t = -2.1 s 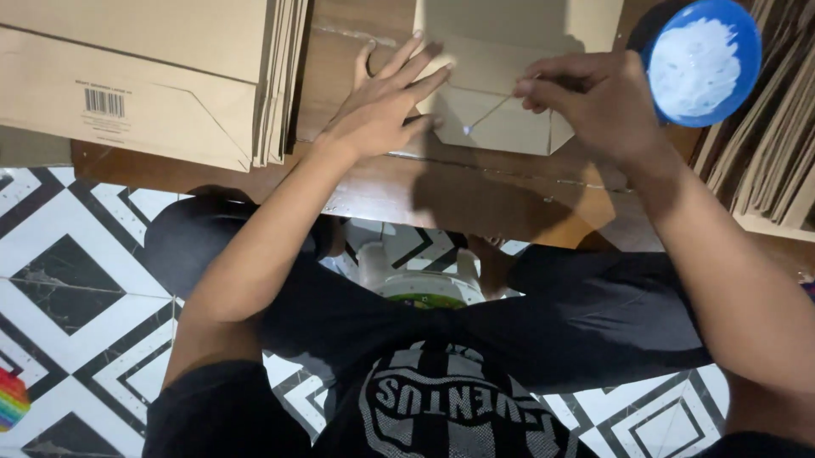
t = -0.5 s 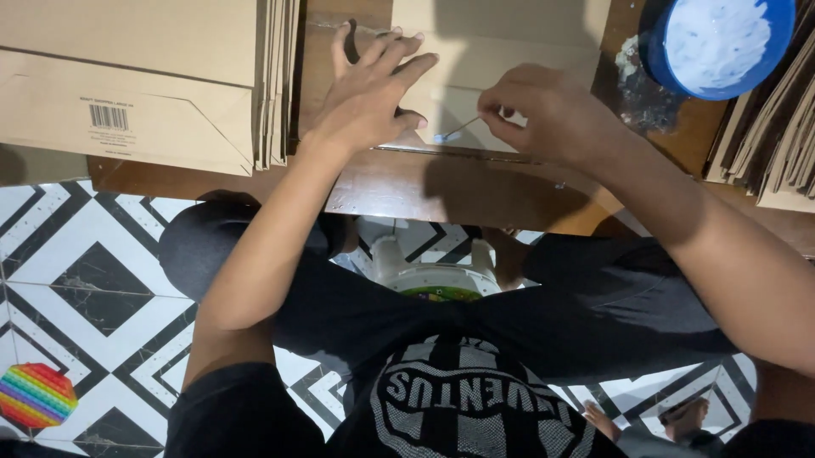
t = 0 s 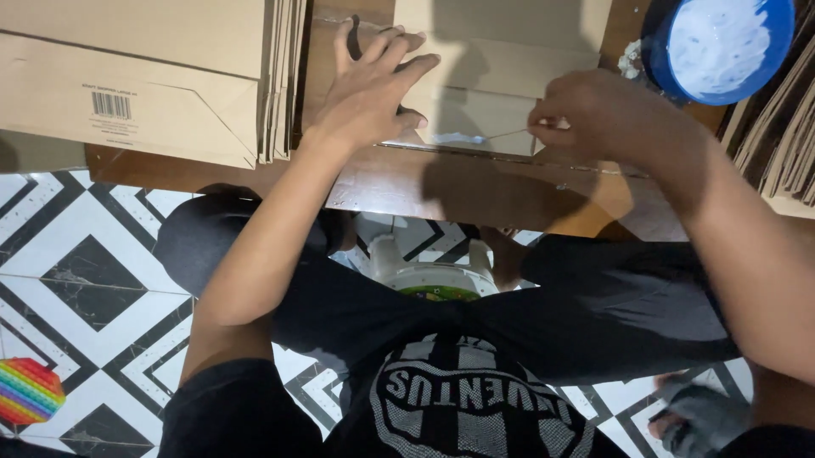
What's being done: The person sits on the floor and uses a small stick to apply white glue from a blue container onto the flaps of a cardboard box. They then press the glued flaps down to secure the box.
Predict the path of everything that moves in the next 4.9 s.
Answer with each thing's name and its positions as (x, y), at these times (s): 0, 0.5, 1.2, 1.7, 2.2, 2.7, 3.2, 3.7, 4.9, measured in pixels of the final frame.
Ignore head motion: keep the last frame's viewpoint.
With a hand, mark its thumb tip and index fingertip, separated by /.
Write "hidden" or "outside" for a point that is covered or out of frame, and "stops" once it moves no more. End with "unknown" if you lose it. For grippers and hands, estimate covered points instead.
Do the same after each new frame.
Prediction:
thin wooden glue stick: (507, 134) (536, 135) (442, 139) (462, 144) (433, 135) (510, 142) (506, 139) (438, 128) (519, 141)
brown paper bag with open bottom flap: (494, 74) (492, 76) (482, 79) (486, 80) (480, 81) stops
left hand: (418, 123)/(433, 61) (415, 124)/(431, 61) (401, 129)/(412, 68) (400, 133)/(409, 72) (397, 130)/(409, 75) (398, 135)/(410, 74) (390, 154)/(410, 74) stops
right hand: (540, 130)/(546, 139) (568, 134)/(563, 132) (470, 142)/(467, 143) (484, 140)/(480, 141) (461, 140)/(468, 147) (543, 132)/(567, 144) (530, 129)/(538, 137) (464, 140)/(466, 142) (543, 135)/(563, 146)

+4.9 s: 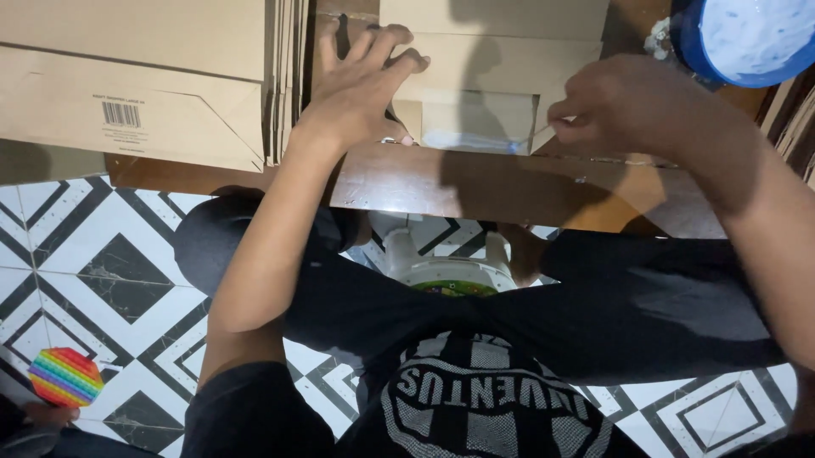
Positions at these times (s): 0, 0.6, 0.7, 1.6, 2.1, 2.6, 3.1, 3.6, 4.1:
thin wooden glue stick: (537, 132) (464, 121) (463, 122) (656, 62) (766, 27) (782, 33) (749, 44) (691, 46) (604, 78)
brown paper bag with open bottom flap: (489, 71) (490, 68) (491, 70) (494, 52) (502, 39) (499, 35) (499, 32) (492, 36) (490, 43)
left hand: (403, 147)/(421, 67) (409, 146)/(422, 61) (408, 147)/(423, 61) (432, 121)/(438, 40) (437, 122)/(442, 42) (439, 115)/(440, 42) (436, 119)/(439, 43) (428, 122)/(429, 48) (423, 121)/(426, 55)
right hand: (564, 125)/(586, 136) (489, 128)/(504, 132) (491, 130)/(498, 129) unknown

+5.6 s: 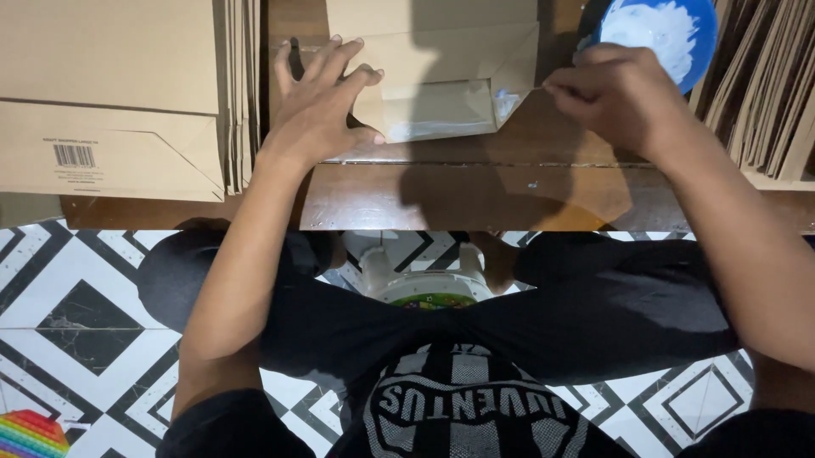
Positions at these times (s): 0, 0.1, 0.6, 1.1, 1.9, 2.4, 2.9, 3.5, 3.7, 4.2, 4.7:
thin wooden glue stick: (527, 90) (523, 93) (521, 94) (550, 88) (536, 102) (520, 95) (524, 110) (560, 77) (545, 85) (521, 88) (644, 15)
right hand: (557, 92)/(550, 86) (555, 91)/(559, 99) (551, 93)/(549, 95) (576, 94)/(572, 87) (565, 104)/(559, 101) (545, 94)/(543, 95) (548, 105)/(550, 108) (584, 82)/(584, 79) (569, 87)/(567, 82) (545, 80)/(559, 98) (681, 23)/(681, 36)

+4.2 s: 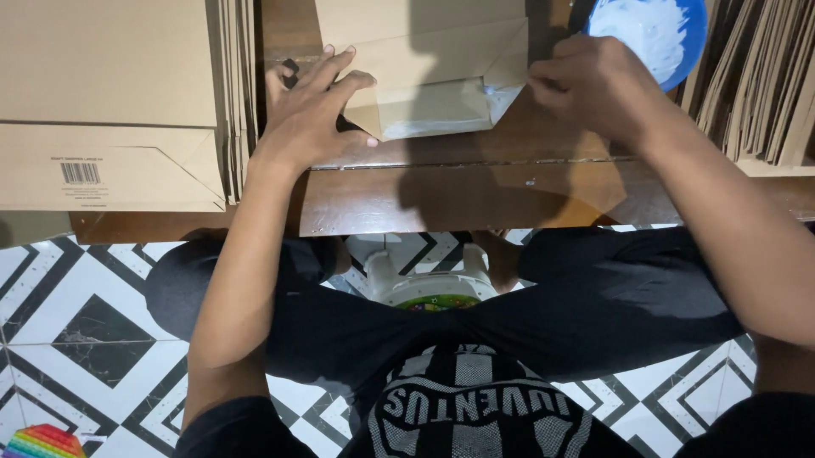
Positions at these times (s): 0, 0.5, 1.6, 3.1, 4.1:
thin wooden glue stick: (514, 85) (635, 7) (662, 25) (474, 119) (428, 123)
right hand: (538, 77)/(552, 94) (672, 13)/(672, 26) (697, 23)/(691, 13) (492, 117)/(497, 125) (447, 120)/(447, 118)

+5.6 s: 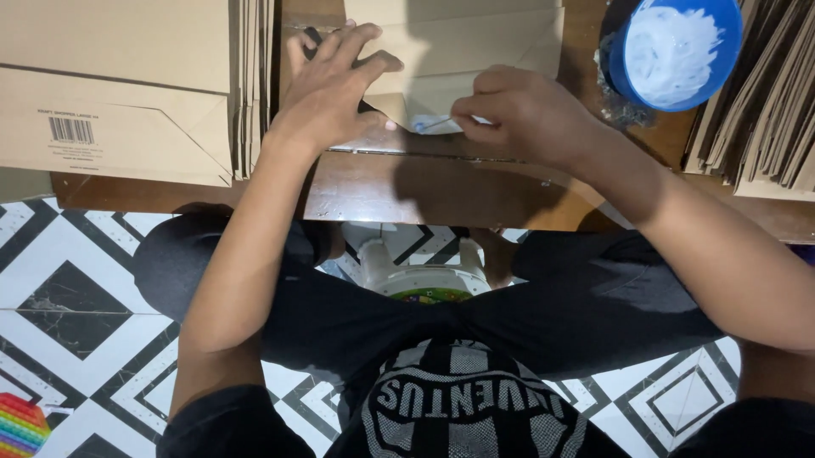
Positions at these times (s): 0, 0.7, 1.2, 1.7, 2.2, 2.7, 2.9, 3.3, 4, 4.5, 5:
thin wooden glue stick: (441, 122) (520, 112) (519, 113) (426, 120) (517, 112) (502, 105) (459, 110) (493, 106) (709, 47) (691, 65) (711, 52)
left hand: (384, 127)/(398, 69) (389, 127)/(397, 71) (386, 130)/(396, 72) (380, 129)/(395, 70) (382, 133)/(395, 72) (382, 131)/(397, 71) (389, 135)/(398, 70) (388, 136)/(397, 73) (388, 138)/(395, 73) (390, 142)/(395, 75) (385, 137)/(395, 75)
right hand: (463, 117)/(467, 123) (547, 107)/(565, 121) (536, 110)/(550, 124) (453, 117)/(456, 123) (541, 108)/(547, 114) (521, 99)/(521, 105) (477, 107)/(474, 109) (516, 99)/(522, 113) (757, 35)/(755, 45) (714, 64)/(720, 52) (755, 46)/(751, 45)

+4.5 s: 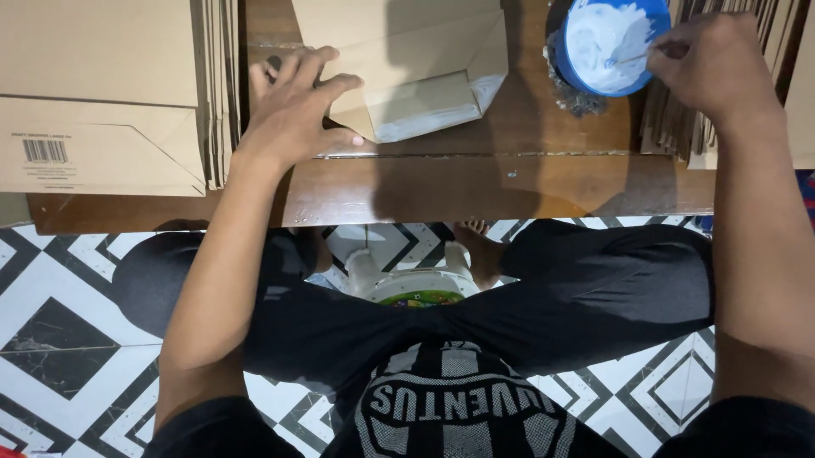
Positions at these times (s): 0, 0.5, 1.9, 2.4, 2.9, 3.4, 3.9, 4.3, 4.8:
thin wooden glue stick: (635, 57) (650, 44) (392, 123) (397, 125) (385, 107) (380, 100) (365, 102) (369, 105) (382, 104)
left hand: (361, 147)/(360, 85) (356, 142)/(360, 84) (345, 112)/(348, 61) (350, 112)/(348, 65) (345, 102)/(343, 58) (341, 97)/(343, 58) stops
right hand: (655, 55)/(659, 44) (687, 35)/(684, 35) (413, 115)/(406, 115) (415, 113)/(410, 114) (403, 92)/(400, 100) (399, 87)/(397, 96) (390, 95)/(386, 99) (391, 96)/(393, 107) (402, 91)/(406, 102)

